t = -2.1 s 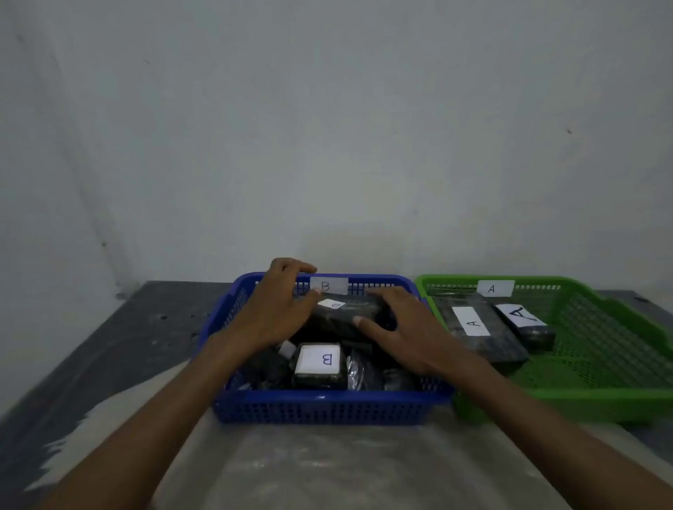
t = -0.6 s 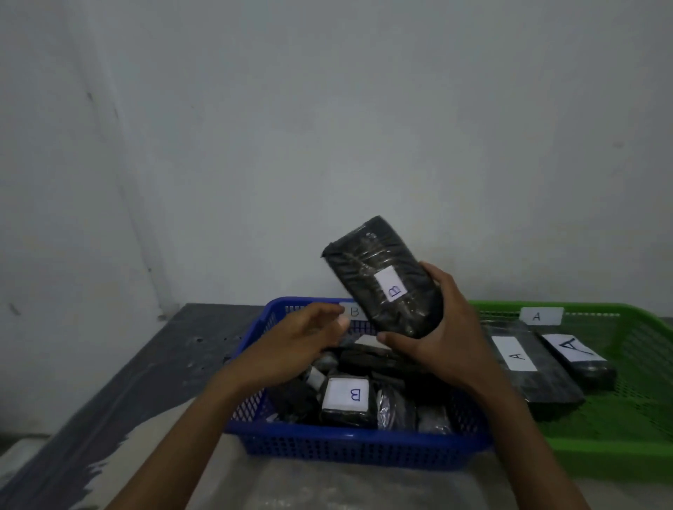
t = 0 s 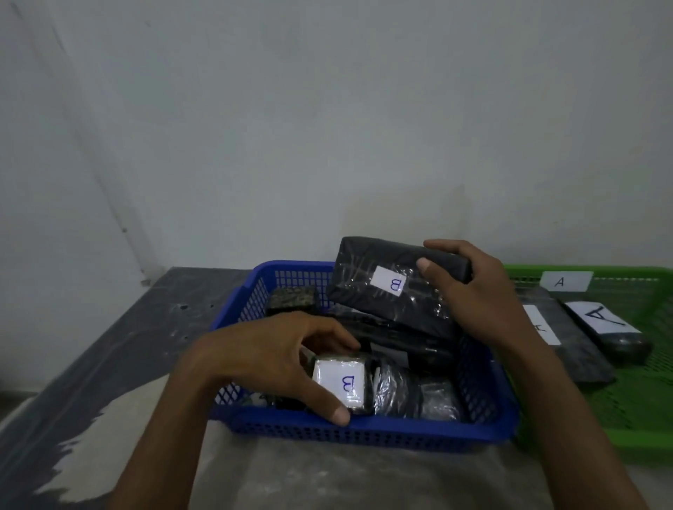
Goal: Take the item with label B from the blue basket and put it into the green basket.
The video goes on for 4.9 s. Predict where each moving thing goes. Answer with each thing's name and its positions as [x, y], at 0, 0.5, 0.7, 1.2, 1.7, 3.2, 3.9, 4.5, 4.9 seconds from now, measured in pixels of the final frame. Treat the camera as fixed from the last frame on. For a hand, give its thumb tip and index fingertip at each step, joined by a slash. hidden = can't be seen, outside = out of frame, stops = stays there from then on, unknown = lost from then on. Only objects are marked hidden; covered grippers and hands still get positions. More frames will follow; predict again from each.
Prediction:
large black package labeled B: [400, 286] [410, 249] [415, 249] [371, 308] [365, 308] stops
small wrapped box labeled B: [341, 385] [302, 277] [306, 280] [325, 289] [391, 293] [323, 320] [318, 327] stops
small black packet labeled A: [394, 392] [394, 392] [394, 392] [394, 392] [394, 392] [358, 281] [589, 297] outside [672, 318]
left hand: [349, 411]/[368, 345] [325, 291]/[316, 243] [304, 280]/[310, 244] [318, 281]/[327, 264] [370, 308]/[366, 276] [344, 302]/[351, 288] [472, 368]/[473, 302] [584, 358]/[549, 315] [587, 356]/[556, 326]
right hand: [424, 257]/[423, 242] [443, 231]/[444, 224] [448, 228]/[449, 222] [386, 281]/[401, 245] [397, 278]/[394, 261] [369, 261]/[355, 257] [605, 285]/[610, 277] outside [662, 313]/[669, 310]

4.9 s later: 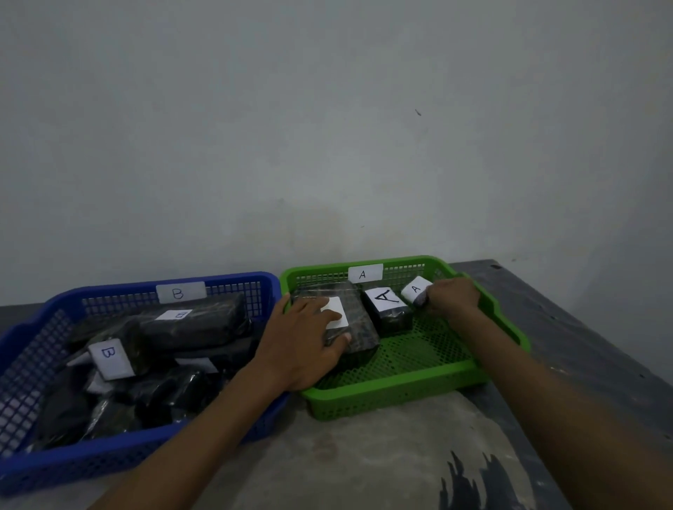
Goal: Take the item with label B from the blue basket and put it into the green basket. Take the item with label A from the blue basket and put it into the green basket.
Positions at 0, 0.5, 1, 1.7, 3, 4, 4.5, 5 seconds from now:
small black packet labeled A: [419, 291] [414, 296] [409, 301] [401, 302] stops
small shiny black packet labeled A: [231, 397] [231, 397] [231, 397] [231, 397] [231, 397] [220, 381] [185, 366] [331, 324]
left hand: [349, 330]/[342, 310] [350, 329]/[344, 312] [349, 327]/[343, 313] [348, 328]/[343, 315] [154, 403]/[174, 378] [235, 373]/[219, 374] [171, 374]/[173, 350] [280, 350]/[273, 304]
right hand: [416, 288]/[423, 285] [399, 289]/[403, 302] [414, 293]/[417, 284] [411, 306]/[403, 292] [227, 358]/[234, 325] [252, 329]/[240, 324] [243, 319]/[225, 317] [354, 314]/[347, 301]

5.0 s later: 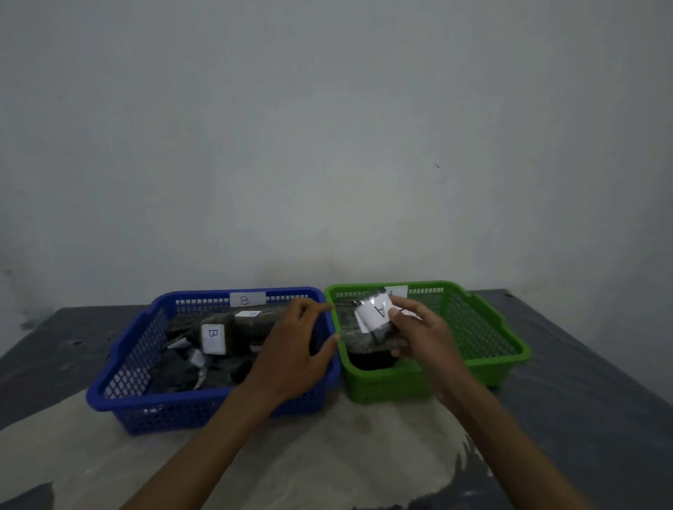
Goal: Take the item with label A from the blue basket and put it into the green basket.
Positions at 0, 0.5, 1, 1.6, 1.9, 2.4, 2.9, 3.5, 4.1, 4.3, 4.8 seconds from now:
small shiny black packet labeled A: [376, 313] [464, 319] [444, 335] [445, 316] [441, 319] stops
left hand: [340, 331]/[333, 301] [382, 327]/[368, 309] [383, 325]/[374, 314] [383, 324]/[374, 314] [383, 323]/[374, 314] [382, 323]/[375, 315] [381, 325]/[373, 317] [252, 338]/[261, 325] [202, 328]/[202, 309] [215, 336]/[218, 309] [221, 340]/[217, 315]
right hand: [391, 310]/[386, 301] [462, 313]/[469, 297] [445, 333]/[432, 316] [446, 317]/[436, 305] [445, 333]/[432, 308] [448, 320]/[442, 307] [446, 315]/[437, 300] [321, 341]/[315, 315] [245, 370]/[249, 348] stops

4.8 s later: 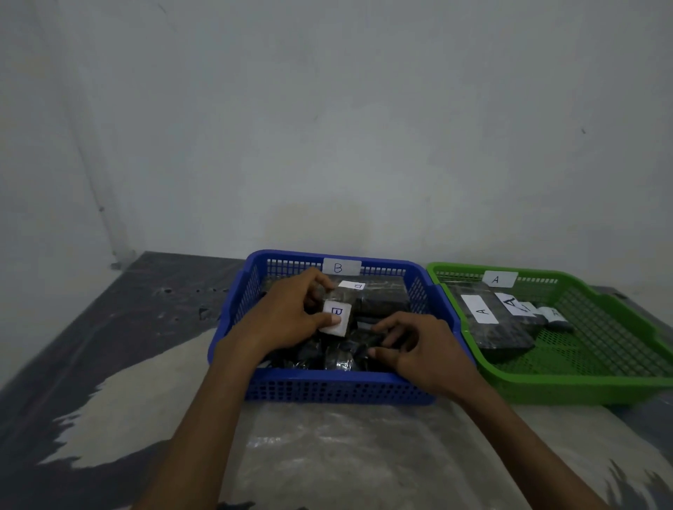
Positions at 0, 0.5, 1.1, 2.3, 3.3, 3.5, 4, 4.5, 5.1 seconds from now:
small wrapped box labeled B: [336, 314] [295, 292] [313, 311] hidden [328, 320] stops
slim black packet labeled A: hidden hidden [362, 308] [380, 273] [580, 301] [603, 332] [602, 346] [603, 354] [603, 354]
left hand: [339, 315]/[335, 286] [298, 278]/[288, 263] [310, 300]/[311, 283] [377, 278]/[374, 252] [571, 306]/[558, 273] [593, 337]/[583, 309] [591, 340]/[582, 342] [564, 304]/[562, 293] [388, 332]/[398, 312]
right hand: [369, 350]/[372, 328] [364, 354]/[345, 316] [378, 301]/[371, 296] [389, 297]/[385, 285] [604, 335]/[614, 307] [622, 338]/[622, 305] [628, 347]/[623, 305] [624, 339]/[616, 311] [435, 324]/[427, 295]

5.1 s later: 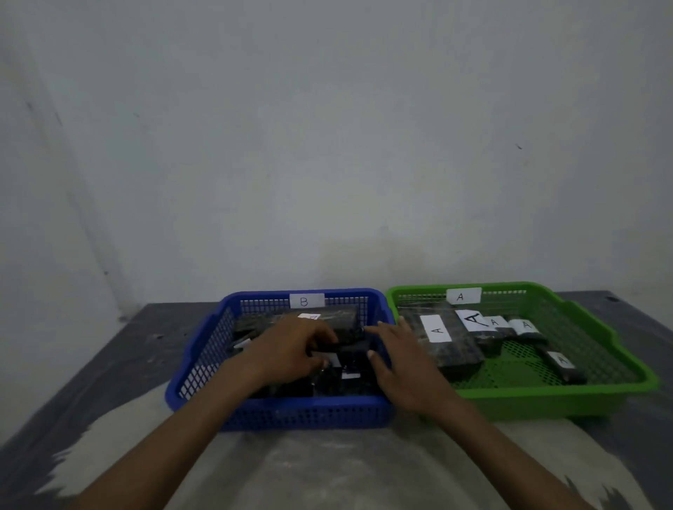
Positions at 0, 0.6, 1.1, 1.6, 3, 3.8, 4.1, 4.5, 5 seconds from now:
long narrow black package labeled B: [334, 354] [357, 345] [320, 312] [369, 316] hidden hidden [361, 349] stops
thick black wrapped block labeled A: [309, 375] [309, 375] [309, 375] [311, 373] [310, 319] [442, 325] [513, 327] [540, 344] [528, 356]
left hand: [325, 359]/[336, 339] [358, 352]/[362, 328] [304, 276]/[302, 275] [304, 369]/[318, 339] [286, 337]/[293, 297] [450, 351]/[441, 293] [534, 346]/[511, 313] [565, 352]/[528, 332] [553, 361]/[517, 340]
right hand: [367, 347]/[364, 321] [384, 329]/[373, 315] [362, 327]/[363, 306] [373, 315]/[381, 300] [318, 318]/[314, 313] [453, 352]/[452, 301] [538, 356]/[535, 305] [597, 359]/[592, 316] [596, 357]/[583, 318]

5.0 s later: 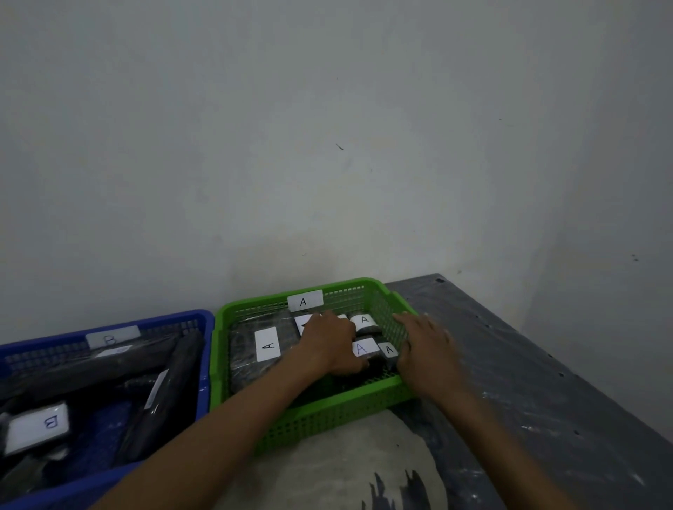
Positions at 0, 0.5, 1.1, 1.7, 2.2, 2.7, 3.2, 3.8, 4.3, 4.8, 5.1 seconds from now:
tiny white-labeled item marked A: hidden hidden hidden [16, 451] [39, 443] [32, 423] [112, 381] [325, 367] [316, 374] [321, 369] [319, 365]
left hand: [372, 356]/[347, 340] [372, 354]/[356, 329] [171, 345]/[178, 322] [4, 437]/[41, 412] [18, 436]/[29, 427] [10, 419]/[21, 406] [108, 345]/[119, 344] [249, 374]/[257, 359] stops
right hand: [403, 345]/[394, 310] [400, 343]/[386, 318] [284, 340]/[280, 315] [124, 409]/[143, 367] [92, 422]/[92, 409] [95, 425]/[98, 389] [118, 384]/[123, 362] [324, 367]/[330, 366] [314, 367]/[322, 363] [310, 359]/[332, 348] [313, 357]/[333, 346]

